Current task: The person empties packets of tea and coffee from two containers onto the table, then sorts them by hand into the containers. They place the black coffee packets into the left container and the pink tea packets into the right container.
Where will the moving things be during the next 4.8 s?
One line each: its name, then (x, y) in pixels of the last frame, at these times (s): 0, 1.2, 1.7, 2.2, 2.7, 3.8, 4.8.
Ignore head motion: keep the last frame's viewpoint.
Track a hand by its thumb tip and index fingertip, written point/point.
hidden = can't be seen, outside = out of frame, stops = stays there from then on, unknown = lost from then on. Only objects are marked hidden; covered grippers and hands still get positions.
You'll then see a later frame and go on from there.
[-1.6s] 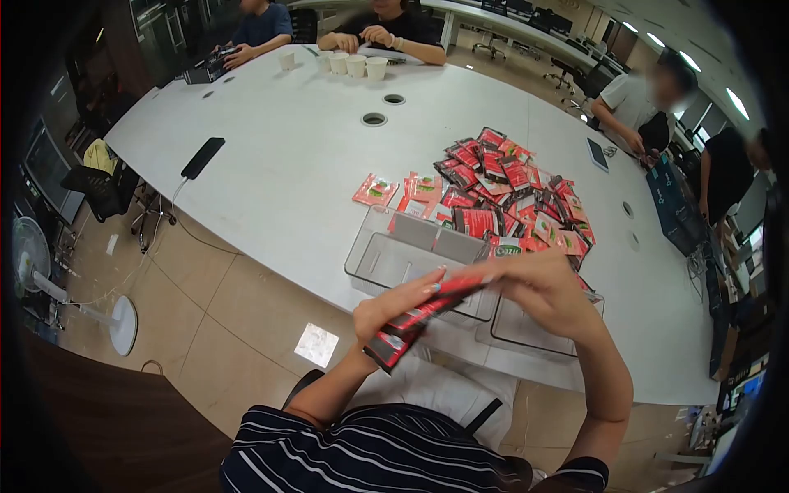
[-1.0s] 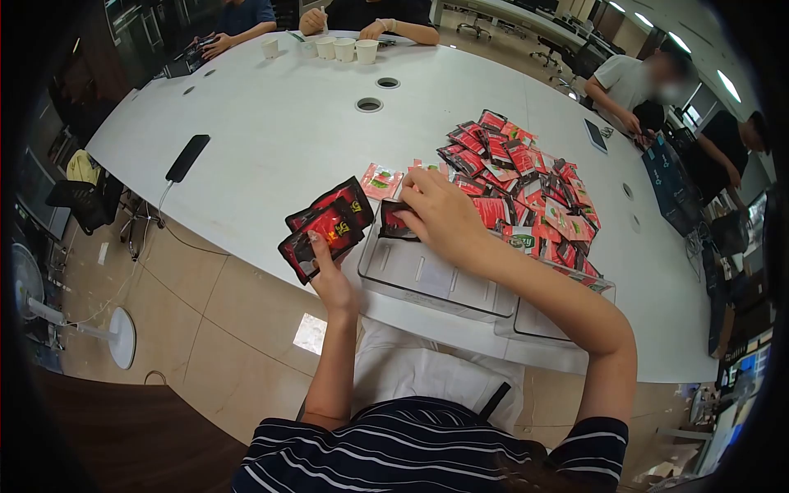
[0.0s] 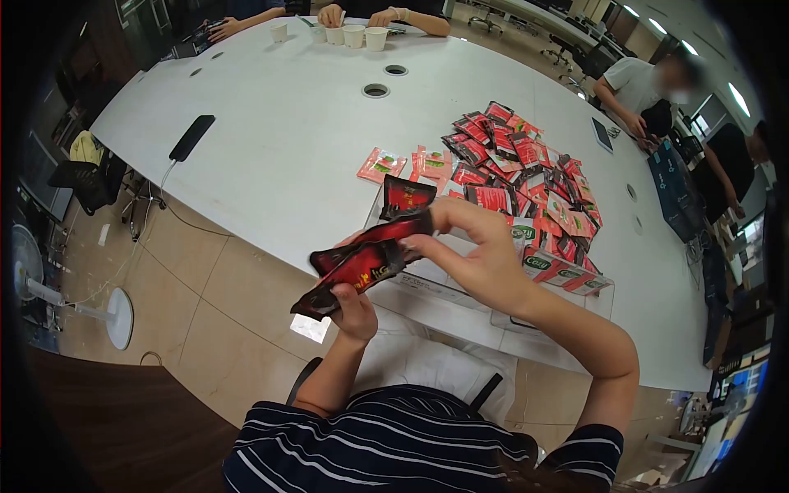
black and red coffee packet: (376, 235) (450, 218) (450, 220) (459, 229) stops
black and red coffee packet: (349, 279) (292, 192) (296, 195) (406, 270) (458, 305) (492, 231) (521, 240)
left hand: (317, 293)/(322, 240) (270, 220)/(281, 197) (278, 218)/(288, 209) (373, 285)/(375, 264) (441, 309)/(432, 291) (462, 289)/(470, 278) (484, 306)/(484, 294)
right hand: (415, 241)/(420, 229) (456, 218)/(468, 199) (453, 228)/(469, 208) (459, 294)/(470, 225) (475, 320)/(468, 298) (498, 242)/(505, 206) (623, 294)/(635, 279)

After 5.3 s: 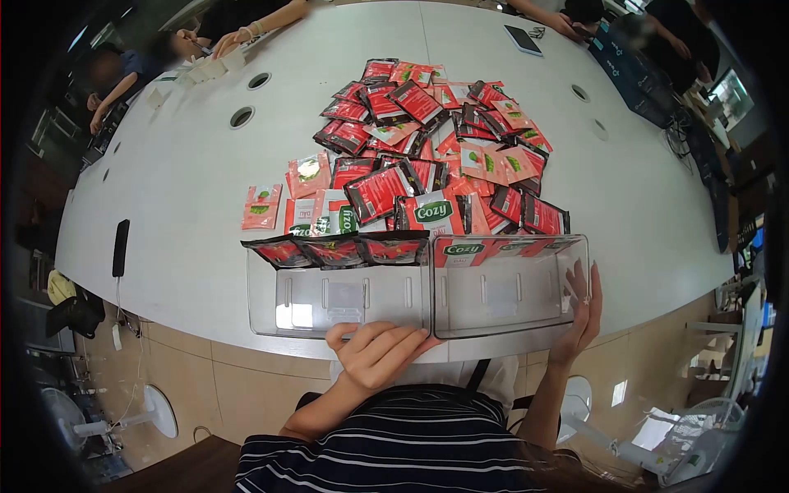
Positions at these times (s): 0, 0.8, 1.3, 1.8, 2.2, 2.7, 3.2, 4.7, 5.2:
pink tea packet with green leaf print: hidden hidden hidden hidden hidden (475, 176) (474, 137) (510, 157) (445, 132)
left hand: (430, 340)/(420, 332) (452, 339)/(449, 331) stops
right hand: (589, 301)/(595, 265) (558, 206)/(561, 193) (475, 198)/(481, 180) (471, 199)/(467, 160) (471, 207)/(468, 163) (483, 187)/(477, 178) (491, 128)/(485, 129) (530, 142)/(526, 124) (467, 139)/(470, 99)

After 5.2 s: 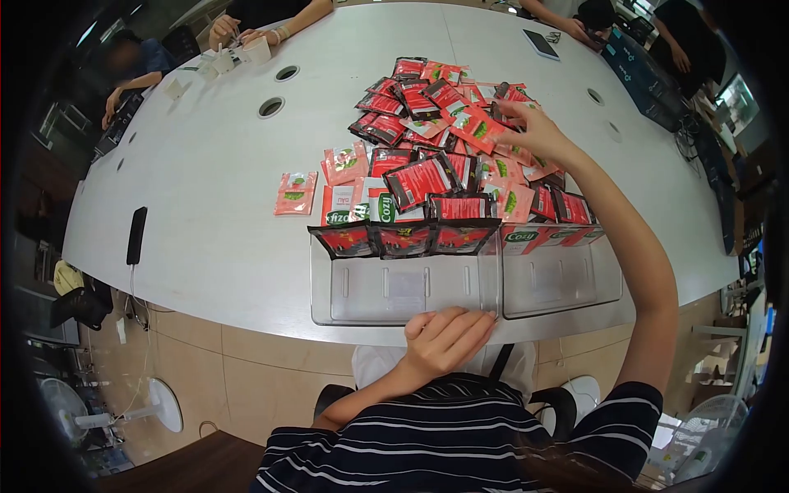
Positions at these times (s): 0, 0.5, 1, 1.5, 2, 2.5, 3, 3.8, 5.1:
pink Cozy tea packet: (558, 235) (558, 235) (558, 235) (558, 235) (558, 235) (558, 235) (555, 269) (558, 243) (545, 245)
pink Cozy tea packet: hidden hidden (499, 173) (562, 127) (523, 347) (482, 333) (474, 328) (481, 330) (481, 338)
pink Cozy tea packet: hidden hidden hidden (529, 142) (478, 358) (455, 350) (439, 348) (448, 349) (457, 353)
left hand: (485, 321)/(489, 315) (484, 324)/(491, 314) (482, 326)/(490, 315) (480, 324)/(488, 314) (494, 393)/(487, 308) (457, 346)/(453, 326) (456, 340)/(450, 320) (463, 335)/(464, 319) (474, 346)/(471, 324)
right hand: (499, 136)/(500, 99) (512, 208)/(496, 163) (512, 187)/(502, 164) (548, 147)/(543, 143) (498, 359)/(504, 335) (561, 307)/(570, 282) (569, 281)/(555, 260) (573, 242)/(585, 235) (517, 238)/(526, 222)

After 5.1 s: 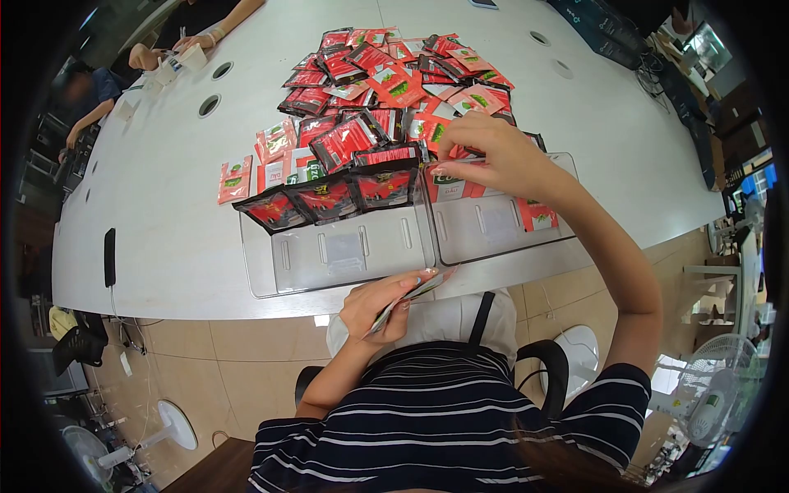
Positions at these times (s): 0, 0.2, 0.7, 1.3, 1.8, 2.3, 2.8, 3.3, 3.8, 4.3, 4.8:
pink Cozy tea packet: (538, 213) (538, 213) (535, 205) (543, 189) (542, 175) stops
pink Cozy tea packet: (417, 290) (416, 290) (415, 292) (415, 290) (417, 290) (412, 283) (413, 281) (436, 298) (512, 180) (524, 159) (513, 185)
pink Cozy tea packet: (392, 309) (391, 311) (392, 308) (393, 308) (393, 309) (389, 306) (390, 305) (407, 325) (386, 307) stops
left hand: (410, 299)/(402, 275) (410, 299)/(404, 275) (410, 301)/(403, 275) (410, 301)/(401, 273) (410, 299)/(404, 275) (399, 297)/(399, 275) (406, 290)/(403, 278) (423, 297)/(429, 286) (400, 292)/(404, 274) (402, 291)/(407, 277) (402, 294)/(408, 282)
right hand: (444, 177)/(453, 159) (469, 164)/(474, 146) (549, 222)/(542, 202) (563, 198)/(551, 193) (556, 177)/(562, 165) (562, 164)/(566, 163) (555, 170)/(561, 151) (464, 314)/(463, 290) (520, 204)/(528, 197) (549, 170)/(545, 150) (562, 202)/(542, 182)

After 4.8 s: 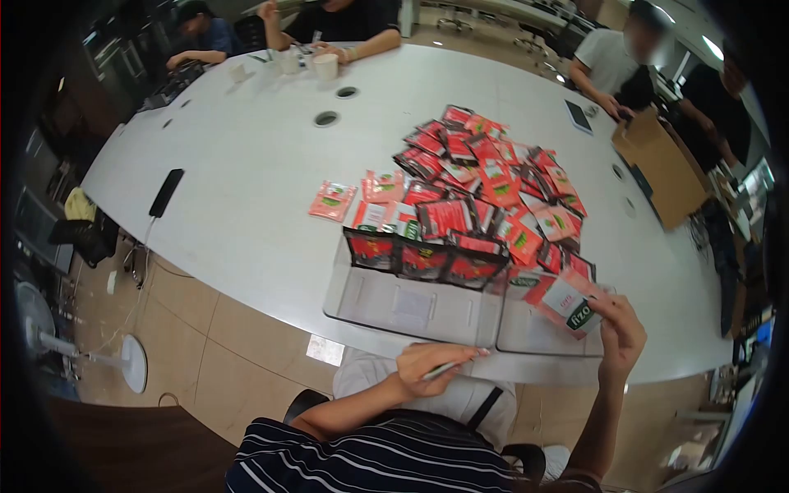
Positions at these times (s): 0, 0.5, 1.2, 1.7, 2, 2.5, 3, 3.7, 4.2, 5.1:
pink Cozy tea packet: (568, 302) (529, 295) (524, 283) stops
pink Cozy tea packet: (441, 369) (440, 377) (434, 381) (428, 376) (397, 455) (447, 437) (483, 421) (549, 337) (514, 326) (582, 311)
pink Cozy tea packet: hidden hidden hidden hidden (384, 432) (430, 440) (463, 444) (469, 377) (497, 319) (471, 370)
left hand: (458, 360)/(469, 352) (467, 363)/(474, 354) (468, 364)/(476, 355) (459, 366)/(467, 359) (375, 473)/(418, 459) unknown
right hand: (601, 325)/(594, 306) (534, 311)/(534, 288) (534, 291)/(533, 269) (641, 320)/(649, 307) unknown

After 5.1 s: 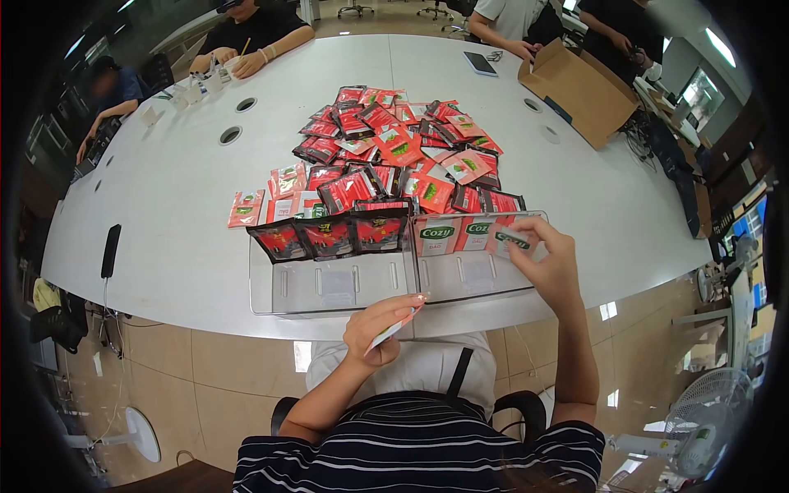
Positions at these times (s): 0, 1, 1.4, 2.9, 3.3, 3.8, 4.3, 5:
pink Cozy tea packet: (512, 243) (479, 235) stops
pink Cozy tea packet: (392, 329) (398, 327) (397, 322) (518, 236) (520, 222) stops
left hand: (400, 321)/(406, 306) (402, 327)/(408, 309) (407, 318)/(396, 307) (432, 314)/(442, 305) stops
right hand: (512, 246)/(516, 233) (493, 235)/(499, 221) (491, 234)/(499, 212) (526, 240)/(533, 225) (530, 235)/(537, 224) (523, 233)/(528, 193) (524, 233)/(527, 194) (521, 232)/(531, 220)

